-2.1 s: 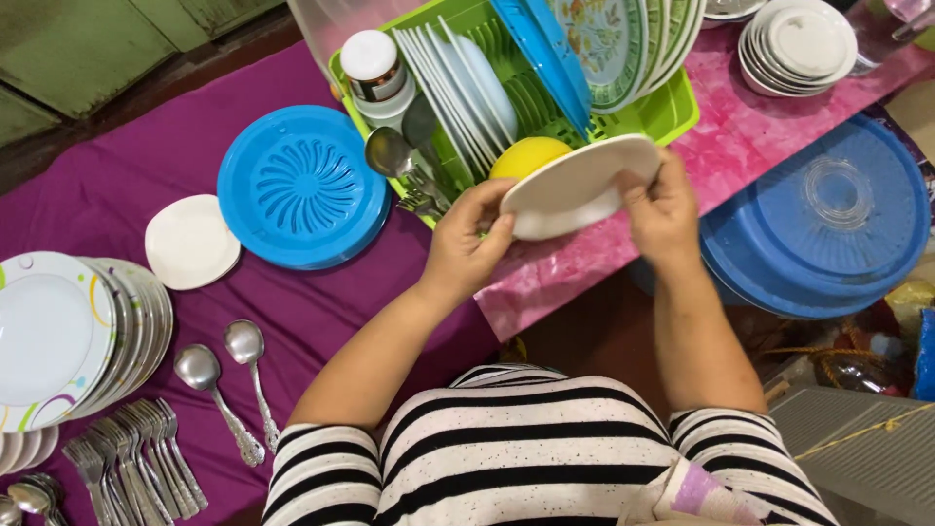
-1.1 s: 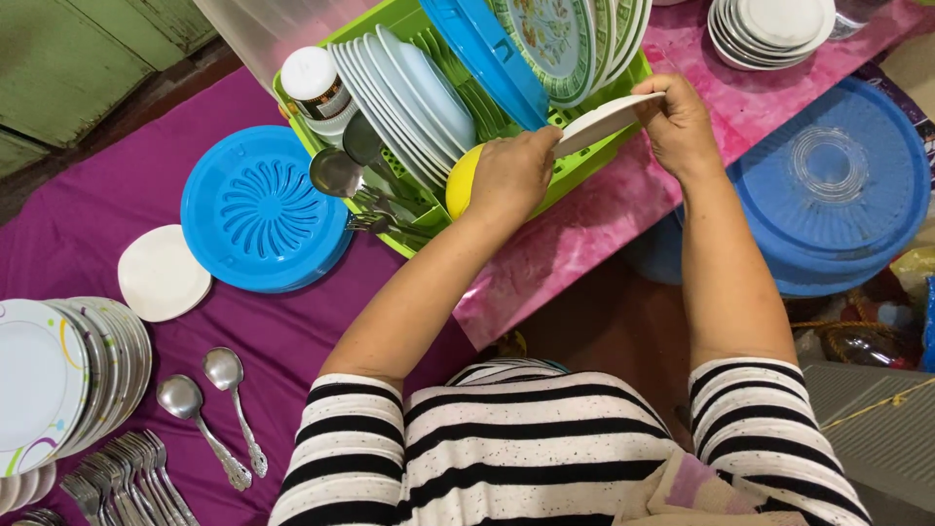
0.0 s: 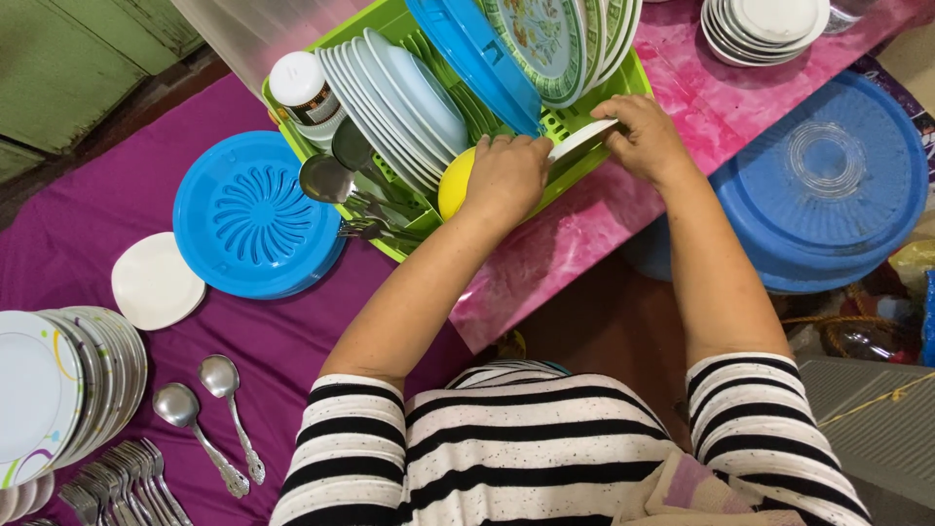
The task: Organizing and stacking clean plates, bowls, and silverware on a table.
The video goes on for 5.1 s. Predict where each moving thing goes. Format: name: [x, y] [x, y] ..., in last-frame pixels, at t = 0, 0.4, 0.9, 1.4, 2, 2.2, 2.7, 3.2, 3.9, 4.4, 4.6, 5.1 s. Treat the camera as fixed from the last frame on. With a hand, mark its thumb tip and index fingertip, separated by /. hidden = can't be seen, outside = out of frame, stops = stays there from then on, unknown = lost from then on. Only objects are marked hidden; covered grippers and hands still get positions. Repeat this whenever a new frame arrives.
left hand: [550, 162]/[542, 157] [548, 167]/[544, 157] [542, 186]/[544, 167] [469, 243]/[465, 235] [305, 296]/[302, 287] [273, 302]/[271, 295] [239, 300]/[230, 292] [231, 288]/[214, 274] [219, 281]/[215, 266] [217, 278]/[217, 269] [219, 278]/[218, 268] [224, 269]/[215, 258]
right hand: [611, 137]/[593, 114] [611, 137]/[599, 107] [610, 140]/[602, 103] [589, 150]/[589, 138] [387, 288]/[380, 290] [347, 319]/[337, 318] [320, 350]/[302, 340] [335, 341]/[320, 318] [333, 335]/[322, 312] [318, 325]/[312, 306] stops

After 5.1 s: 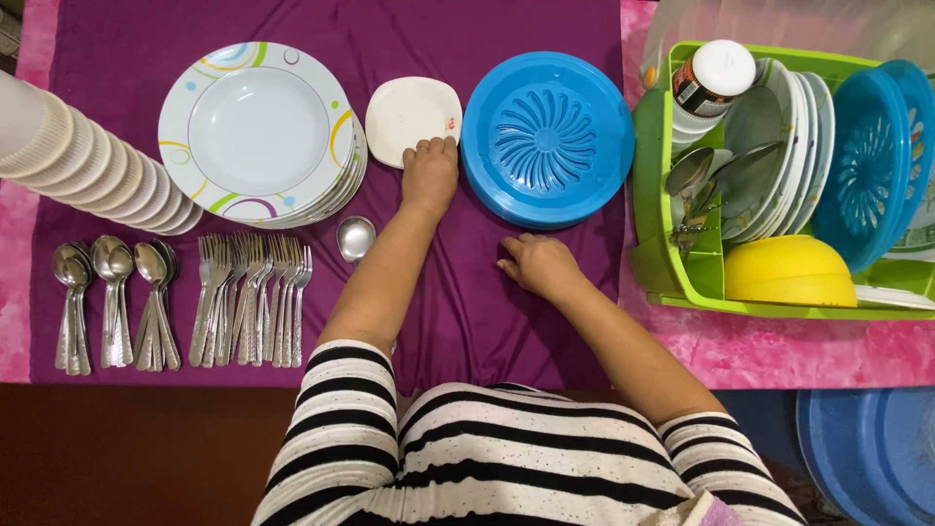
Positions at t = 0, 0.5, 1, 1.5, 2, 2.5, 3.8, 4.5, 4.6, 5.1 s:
small white square plate: [413, 121] [413, 119] [412, 121] [413, 120] [411, 117] [411, 114] [460, 145] [517, 187] [530, 191] [670, 216]
left hand: [449, 152]/[450, 138] [450, 154]/[452, 142] [446, 155]/[442, 149] [453, 157]/[446, 145] [452, 152]/[445, 145] [453, 146]/[444, 141] [485, 183]/[490, 172] [446, 172]/[428, 141] [455, 171]/[441, 144] [578, 199]/[580, 180]
right hand: [501, 264]/[502, 242] [500, 264]/[503, 243] [499, 266]/[504, 244] [499, 268]/[504, 246] [497, 263]/[502, 243] [481, 198]/[478, 188] [502, 148]/[502, 147] [566, 195]/[559, 175] [581, 203]/[573, 181] [715, 230]/[714, 205]

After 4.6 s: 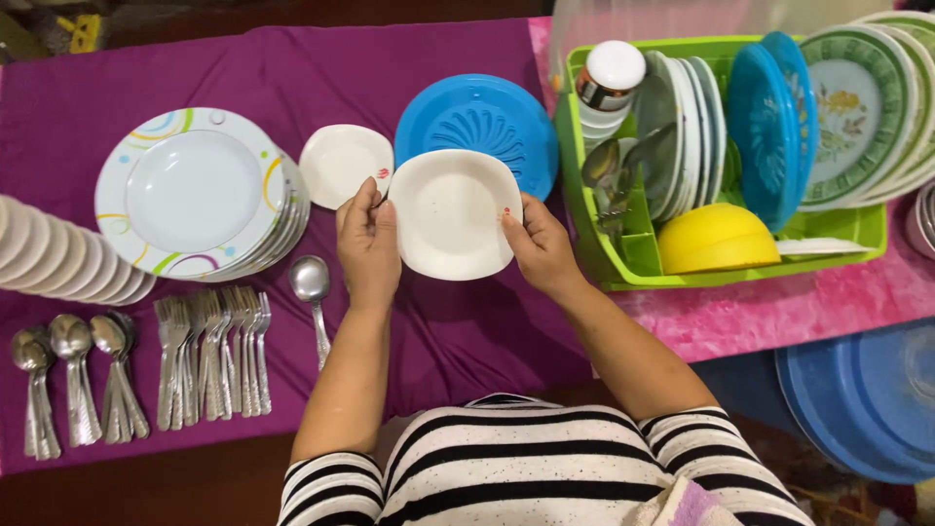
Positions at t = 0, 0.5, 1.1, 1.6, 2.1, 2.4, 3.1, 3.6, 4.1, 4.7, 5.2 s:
small white square plate: [454, 213] [575, 216] [804, 227] outside [908, 238] [884, 236] [832, 251] [841, 253] [808, 246] [800, 245] hidden
left hand: [384, 205]/[367, 182] [499, 214]/[498, 196] [711, 219]/[722, 203] [816, 231]/[837, 221] [813, 233]/[826, 223] [789, 234]/[802, 226] [777, 256]/[772, 254] [794, 248]/[801, 250] [779, 292]/[789, 285] [582, 282]/[587, 277] [465, 242]/[463, 232]
right hand: [509, 217]/[500, 197] [631, 222]/[625, 199] [840, 236]/[853, 218] outside outside [912, 232]/[914, 226] [851, 240]/[838, 238] [848, 231]/[840, 226] [851, 237]/[825, 235] [838, 236]/[825, 234] [770, 240]/[775, 243]

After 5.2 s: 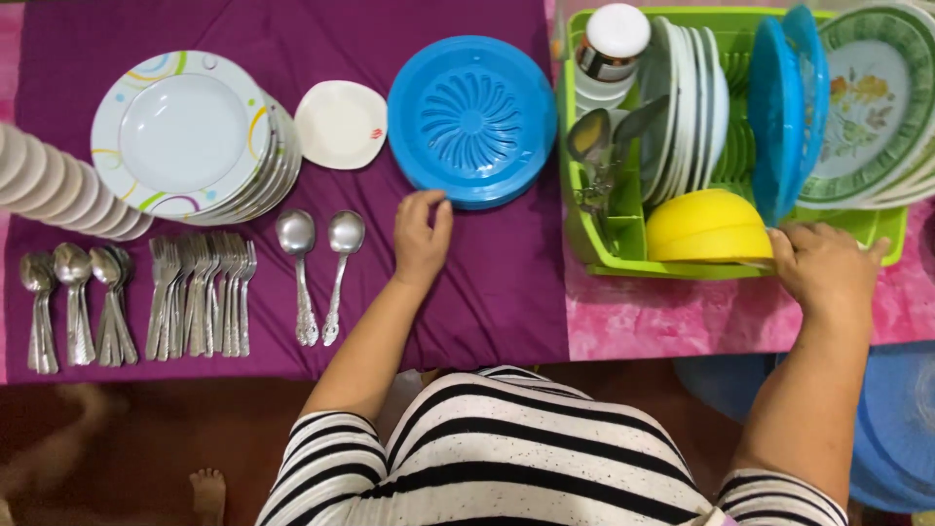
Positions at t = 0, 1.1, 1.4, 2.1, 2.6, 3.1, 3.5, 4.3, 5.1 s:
small white square plate with red logo: [340, 124] [344, 120] [340, 115] [427, 192] [461, 221] [551, 222] [676, 233] outside [870, 248]
left hand: [444, 205]/[443, 195] [370, 150]/[371, 150] [355, 142]/[354, 129] [406, 233]/[411, 223] [445, 296]/[437, 267] [480, 223]/[473, 181] [598, 225]/[605, 188] [836, 245]/[856, 241] [771, 244]/[792, 234]
right hand: [771, 233]/[778, 238] [527, 276]/[517, 264] [478, 250]/[472, 240] [498, 180]/[486, 180] [524, 214]/[525, 191] [616, 230]/[628, 196] [740, 249]/[764, 221] outside [925, 254]/outside

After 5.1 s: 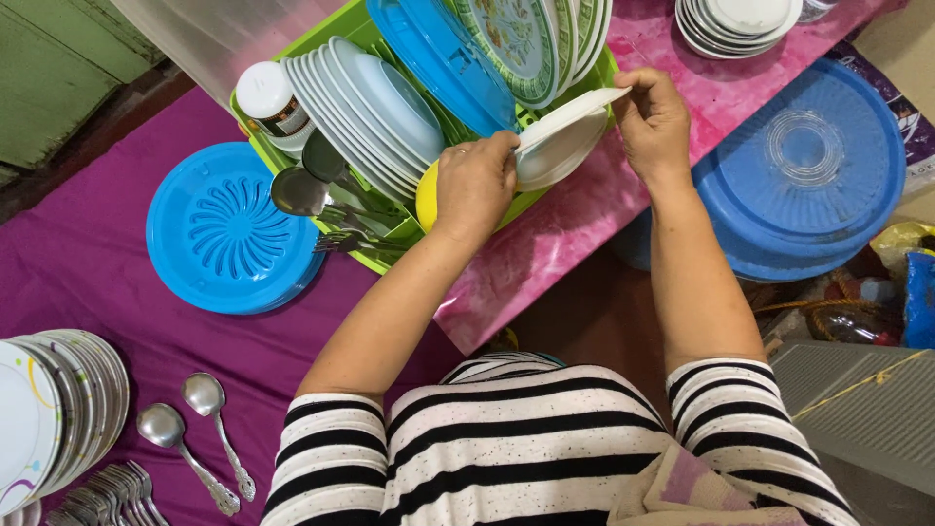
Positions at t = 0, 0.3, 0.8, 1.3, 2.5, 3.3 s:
small white square plate: [564, 164] [564, 164] [564, 164] [564, 164] [546, 153] [539, 160]
small white square plate: [561, 148] [561, 148] [561, 148] [561, 148] [543, 147] [536, 153]
small white square plate with red logo: [570, 117] [568, 118] [565, 120] [557, 133] [539, 140] [531, 146]
left hand: [508, 162]/[515, 144] [515, 157]/[515, 152] [505, 154]/[510, 149] [506, 150]/[513, 137] [507, 150]/[511, 136] [504, 177]/[502, 160]
right hand: [614, 90]/[621, 82] [613, 99]/[607, 84] [617, 103]/[603, 87] [607, 126]/[587, 94] [573, 149]/[538, 107] [552, 178]/[543, 122]

